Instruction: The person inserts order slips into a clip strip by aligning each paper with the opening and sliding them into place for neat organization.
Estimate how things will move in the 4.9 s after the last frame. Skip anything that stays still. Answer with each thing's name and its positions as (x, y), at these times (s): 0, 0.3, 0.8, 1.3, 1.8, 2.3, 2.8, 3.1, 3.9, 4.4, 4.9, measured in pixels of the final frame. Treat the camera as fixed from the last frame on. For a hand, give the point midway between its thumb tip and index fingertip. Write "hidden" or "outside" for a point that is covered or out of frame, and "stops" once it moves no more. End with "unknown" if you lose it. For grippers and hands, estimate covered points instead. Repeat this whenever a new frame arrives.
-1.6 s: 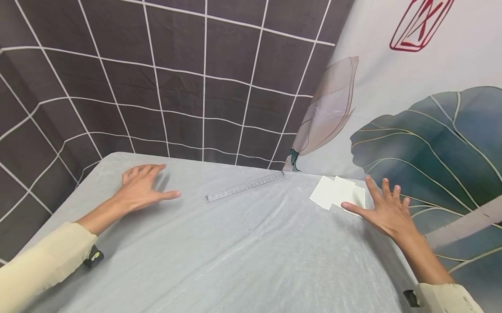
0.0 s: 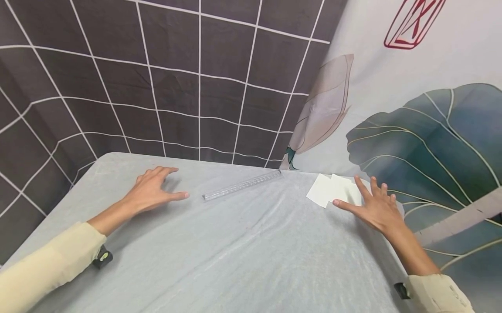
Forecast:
left hand: (185, 182) (187, 182) (192, 185) (195, 188) (194, 190) (198, 192) (201, 192) (203, 194) (205, 196) stops

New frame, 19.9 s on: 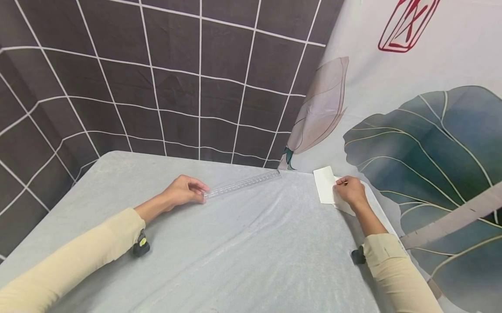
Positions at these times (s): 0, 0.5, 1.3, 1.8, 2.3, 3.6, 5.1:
white paper order slip: (325, 185) (326, 185) (322, 184) (319, 183) (316, 183) (309, 183) (304, 182)
right hand: (342, 187) (341, 186) (338, 183) (335, 182) (332, 182) (323, 180) (316, 179)

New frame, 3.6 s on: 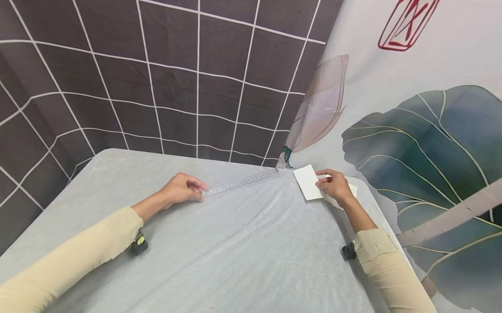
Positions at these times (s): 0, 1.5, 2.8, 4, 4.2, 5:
white paper order slip: (307, 182) (302, 181) (296, 182) (294, 183) stops
right hand: (321, 179) (314, 177) (308, 179) (304, 179) stops

